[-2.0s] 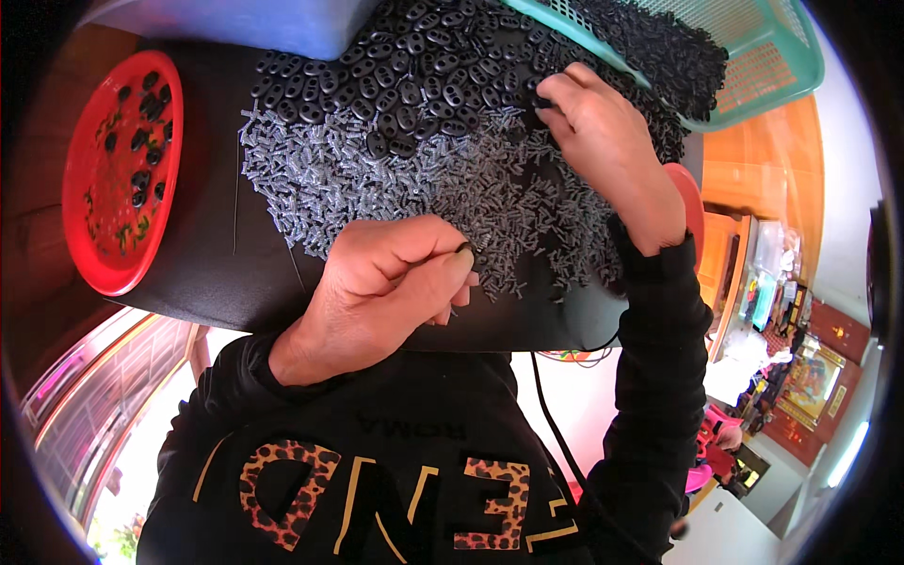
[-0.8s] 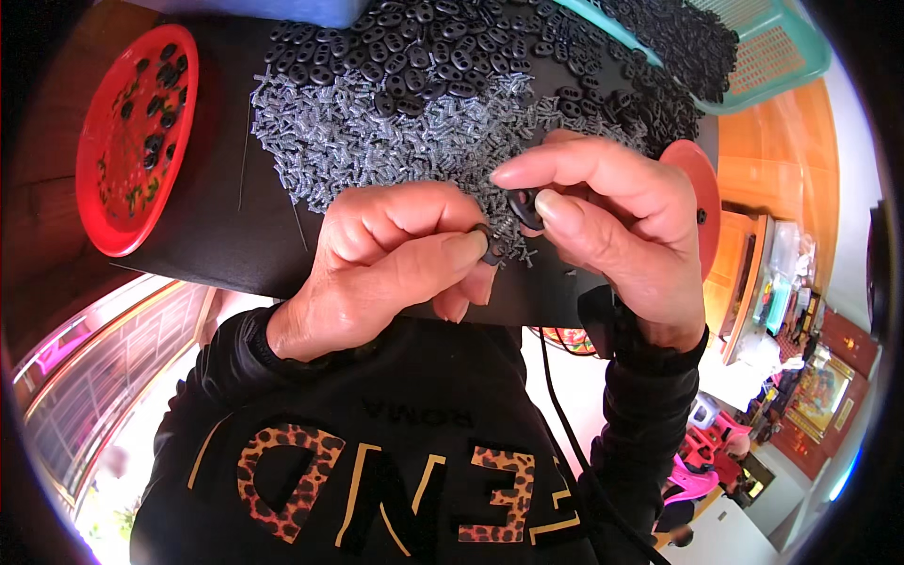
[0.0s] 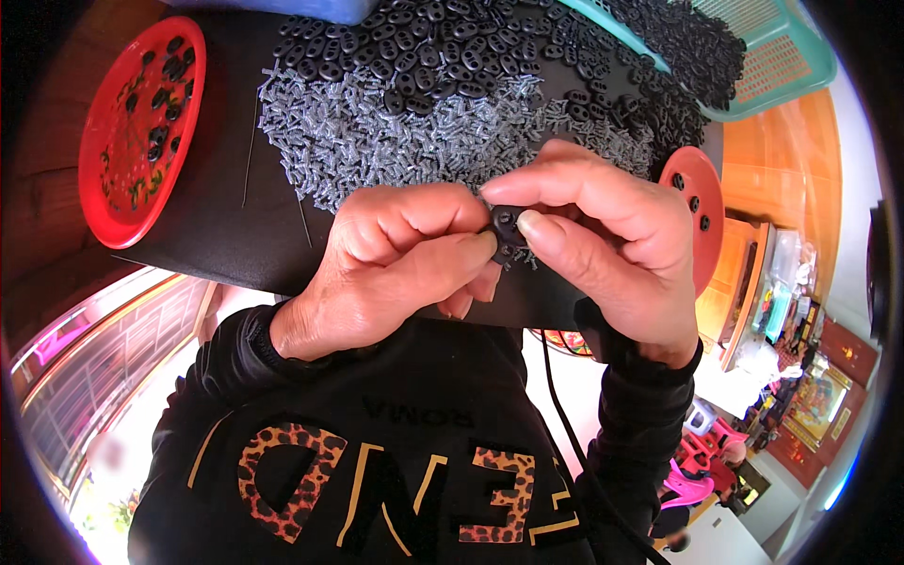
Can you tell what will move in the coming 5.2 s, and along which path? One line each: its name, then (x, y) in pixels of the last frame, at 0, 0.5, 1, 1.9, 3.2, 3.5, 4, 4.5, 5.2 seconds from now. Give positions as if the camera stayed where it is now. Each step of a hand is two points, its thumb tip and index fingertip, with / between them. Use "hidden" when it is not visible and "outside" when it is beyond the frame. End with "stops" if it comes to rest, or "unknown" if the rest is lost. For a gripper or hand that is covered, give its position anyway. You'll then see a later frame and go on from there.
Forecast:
black oval cord lock shell: (510, 225) (511, 226) (507, 223) (516, 239) hidden (691, 220) stops
black plastic cord lock insert: hidden hidden hidden hidden hidden (492, 158) (477, 215) (485, 257) (467, 232)
left hand: (481, 245)/(484, 267) (472, 228)/(488, 256) (478, 215)/(503, 213) (504, 229)/(521, 247) (466, 207)/(488, 231) (456, 166)/(478, 194) (457, 187)/(464, 241) (476, 272)/(469, 274) (463, 250)/(454, 263)
right hand: (531, 232)/(497, 189) (502, 254)/(501, 180) (496, 246)/(498, 176) (517, 259)/(535, 228) (583, 56)/(587, 57) (514, 159)/(512, 151) (467, 235)/(494, 208) (502, 265)/(516, 262) (560, 143)/(574, 144)

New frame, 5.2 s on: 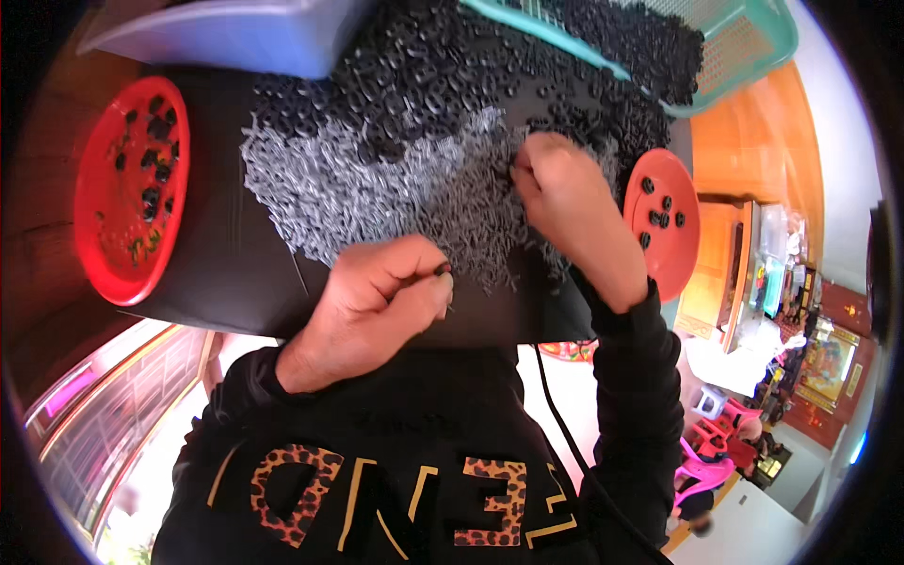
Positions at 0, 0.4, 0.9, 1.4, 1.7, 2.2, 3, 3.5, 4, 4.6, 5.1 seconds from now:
black plastic cord lock insert: (444, 268) (442, 267) (443, 250) (448, 253) (445, 254) (440, 256) (437, 259) (467, 271) (444, 261) (437, 258) (434, 255)
left hand: (442, 284)/(435, 297) (441, 283)/(437, 297) (442, 262)/(446, 278) (445, 265)/(449, 284) unknown
right hand: (525, 168)/(538, 167) (520, 167)/(536, 166) (523, 163)/(518, 153) (533, 172)/(539, 166) (550, 165)/(553, 157) (548, 169)/(557, 166) (512, 179)/(514, 175) (519, 218)/(519, 230) (555, 171)/(557, 170) (542, 170)/(547, 166) (550, 166)/(555, 164)

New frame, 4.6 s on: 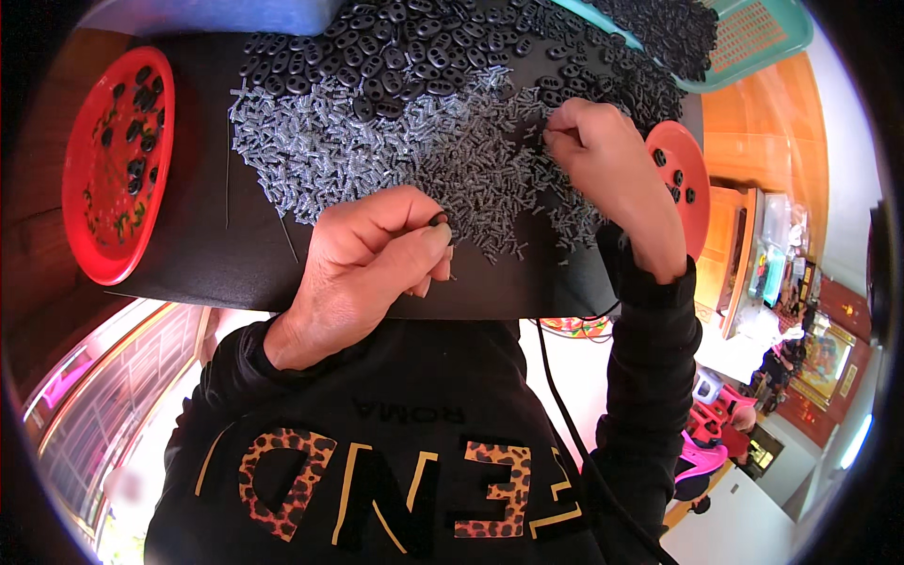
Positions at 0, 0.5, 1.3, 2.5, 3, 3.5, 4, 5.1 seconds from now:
black plastic cord lock insert: (441, 220) (437, 217) (439, 215) (457, 225) (454, 228) (461, 226) (463, 238) (450, 228)
left hand: (438, 234)/(443, 251) (435, 231)/(443, 247) (434, 225)/(444, 241) (441, 231)/(458, 244) (441, 232)/(461, 245) (450, 231)/(463, 247) (452, 245)/(462, 261) (432, 231)/(452, 251)
right hand: (554, 134)/(559, 131) (562, 131)/(567, 130) (547, 138)/(552, 134) (475, 191)/(473, 199) (471, 198)/(465, 207) (473, 205)/(483, 215) (483, 232)/(489, 229) (563, 53)/(575, 48)

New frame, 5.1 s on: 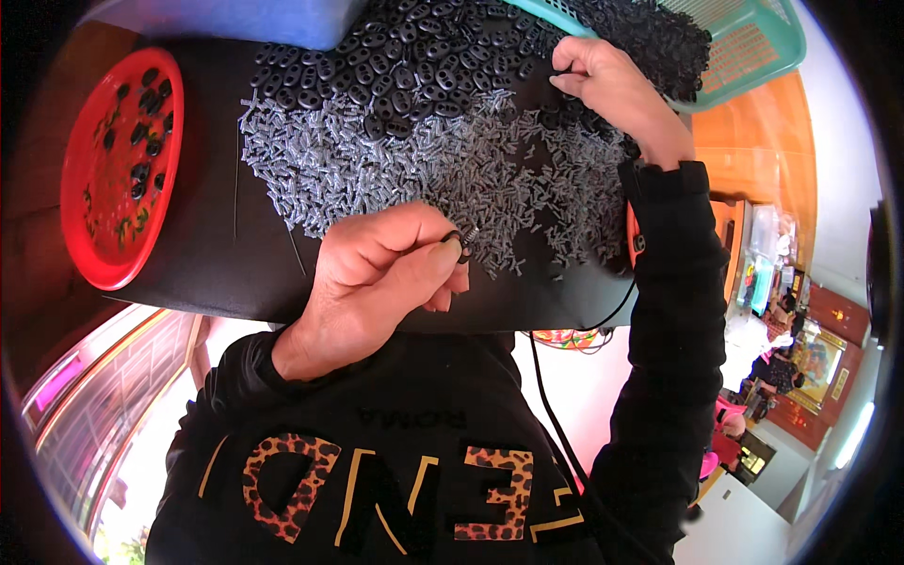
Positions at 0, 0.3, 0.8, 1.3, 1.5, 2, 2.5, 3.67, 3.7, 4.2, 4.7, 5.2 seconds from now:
black plastic cord lock insert: (458, 244) (463, 249) (476, 237) (511, 242) (520, 252) (516, 245) (498, 235) hidden hidden hidden hidden hidden
small metal spring: (472, 233) (477, 237) (489, 223) (522, 232) (533, 240) (525, 235) hidden hidden hidden hidden hidden hidden
black oval cord lock shell: hidden hidden (579, 102) (602, 209) (592, 228) (564, 218) (513, 215) (504, 221) (503, 222) (580, 227) (633, 233) (670, 237)
left hand: (442, 248)/(459, 267) (452, 250)/(464, 271) (463, 239)/(483, 255) (494, 237)/(507, 257) (505, 246)/(515, 264) (502, 247)/(515, 260) (483, 226)/(504, 246) (473, 214)/(490, 222) (475, 215)/(491, 224) (496, 244)/(500, 264) (516, 262)/(516, 282) (514, 257)/(533, 253)
right hand: (560, 76)/(571, 72) (550, 77)/(569, 77) (559, 100)/(553, 92) (580, 180)/(553, 175) (573, 202)/(558, 198) (549, 204)/(545, 195) (508, 203)/(518, 196) (488, 243)/(503, 182) (488, 245)/(501, 188) (502, 265)/(515, 232) (518, 277)/(531, 257) (658, 234)/(667, 221)

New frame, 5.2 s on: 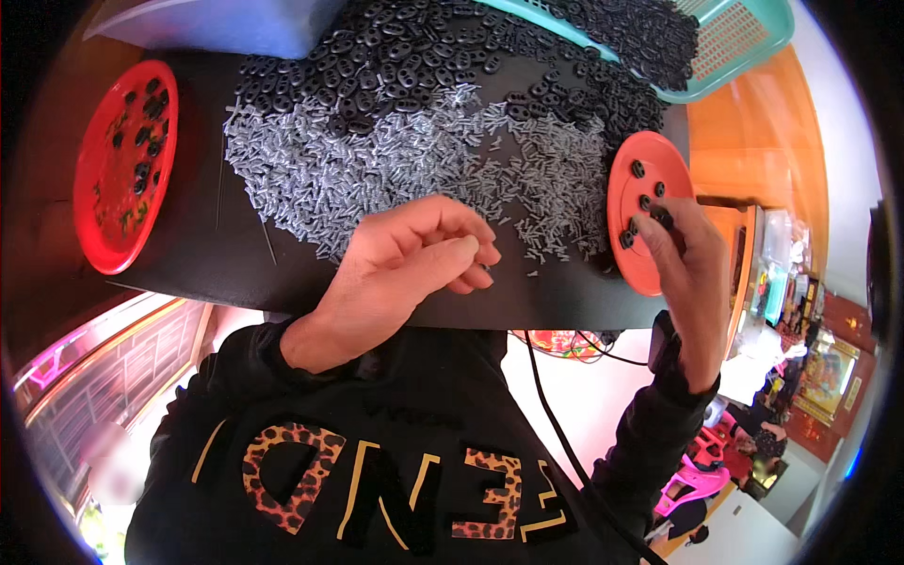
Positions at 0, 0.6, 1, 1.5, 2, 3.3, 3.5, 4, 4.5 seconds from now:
black oval cord lock shell: (643, 223) hidden hidden hidden (619, 194) stops
black plastic cord lock insert: hidden hidden hidden hidden (394, 205) (401, 215) (401, 214) (391, 211) (410, 214)
left hand: (465, 244)/(489, 242) (432, 238)/(449, 251) (413, 224)/(430, 240) (398, 190)/(424, 217) (365, 188)/(399, 207) (385, 209)/(403, 215) (386, 212)/(404, 213) (372, 203)/(391, 206) (394, 211)/(407, 211)
right hand: (639, 226)/(650, 213) (570, 60)/(565, 48) (557, 61)/(558, 58) (465, 135)/(462, 119) (413, 230)/(405, 190) (510, 146)/(513, 141) (506, 145)/(515, 141) (476, 166)/(479, 156) (445, 192)/(446, 185)

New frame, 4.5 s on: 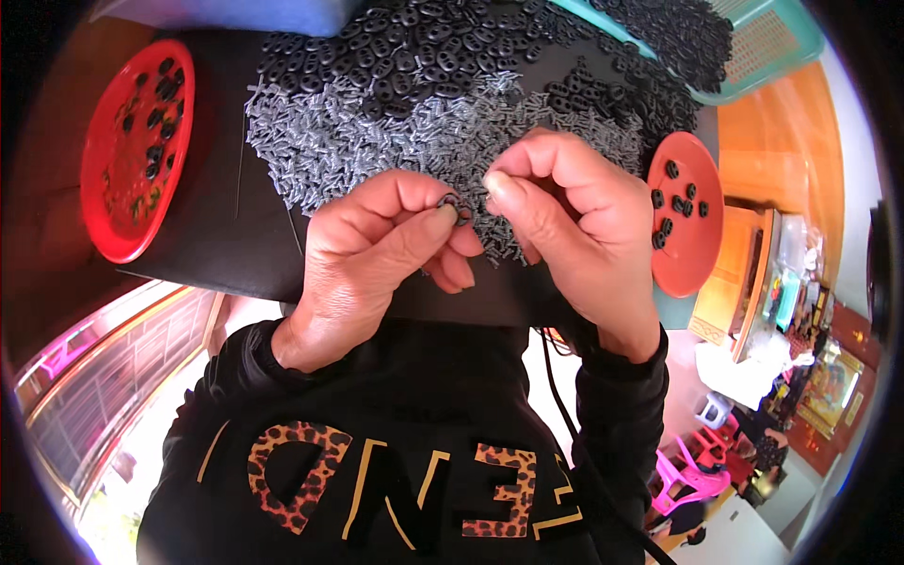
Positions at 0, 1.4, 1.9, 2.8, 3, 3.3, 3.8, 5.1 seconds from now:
black plastic cord lock insert: (455, 209) (464, 201) (442, 178) (465, 216) (471, 225) (474, 231) (471, 230) (469, 222)
small metal spring: (484, 196) (477, 190) (458, 168) (481, 208) (484, 215) (487, 222) (483, 221) hidden
black oval cord lock shell: hidden hidden hidden (527, 178) (515, 199) (510, 210) (502, 207) (484, 209)
left hand: (438, 206)/(451, 205) (449, 202)/(463, 208) (427, 178)/(440, 181) (447, 206)/(458, 219) (456, 221)/(467, 229) (458, 229)/(471, 234) (458, 226)/(468, 234) (453, 215)/(470, 221)
right hand: (497, 189)/(497, 180) (536, 178)/(530, 175) (541, 52)/(558, 45) (538, 151)/(511, 146) (526, 177)/(504, 170) (520, 190)/(504, 176) (512, 190)/(499, 173) (493, 198)/(484, 181)

